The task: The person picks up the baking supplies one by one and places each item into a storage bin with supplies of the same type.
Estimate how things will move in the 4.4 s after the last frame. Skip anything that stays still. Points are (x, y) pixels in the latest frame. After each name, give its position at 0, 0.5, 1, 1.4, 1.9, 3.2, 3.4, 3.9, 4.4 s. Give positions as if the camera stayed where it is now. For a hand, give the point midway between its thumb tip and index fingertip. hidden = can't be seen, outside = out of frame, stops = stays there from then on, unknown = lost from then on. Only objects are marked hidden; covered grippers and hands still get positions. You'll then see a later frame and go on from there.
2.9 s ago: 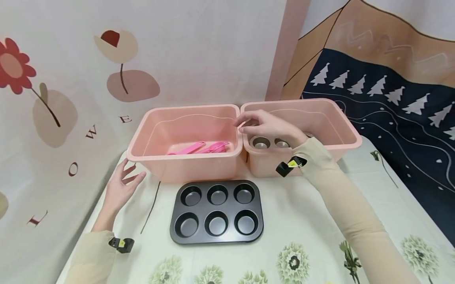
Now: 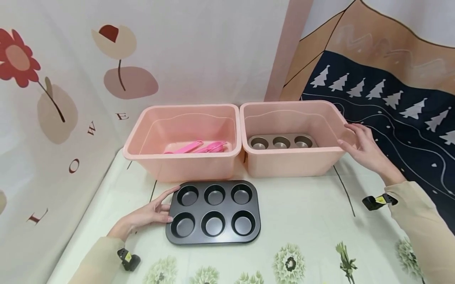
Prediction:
black six-cup muffin tin: (213, 211) (216, 211) (221, 210) (224, 209) (231, 209) (255, 206) (259, 203) (272, 202) (282, 196)
left hand: (168, 204) (169, 204) (177, 199) (180, 198) (187, 196) (206, 191) (210, 189) (218, 184) (225, 177)

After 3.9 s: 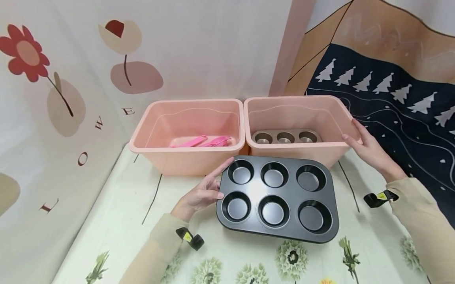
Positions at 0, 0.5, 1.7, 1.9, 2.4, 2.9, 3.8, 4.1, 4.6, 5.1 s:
black six-cup muffin tin: (275, 196) (285, 190) (291, 148) (291, 143) (292, 131) (292, 124) (294, 118) (296, 121) (293, 125) (287, 129)
left hand: (222, 178) (229, 171) (232, 139) (234, 135) (236, 125) (239, 116) (252, 103) (258, 103) (261, 106) (261, 109)

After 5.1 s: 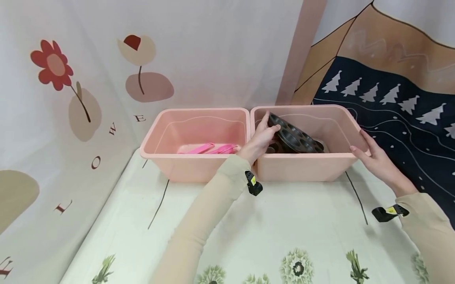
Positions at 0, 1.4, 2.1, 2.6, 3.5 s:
left hand: (268, 118) (277, 113) (249, 109) (227, 113) (188, 135)
right hand: (353, 137) (353, 136) (359, 137) (373, 139) (374, 142)

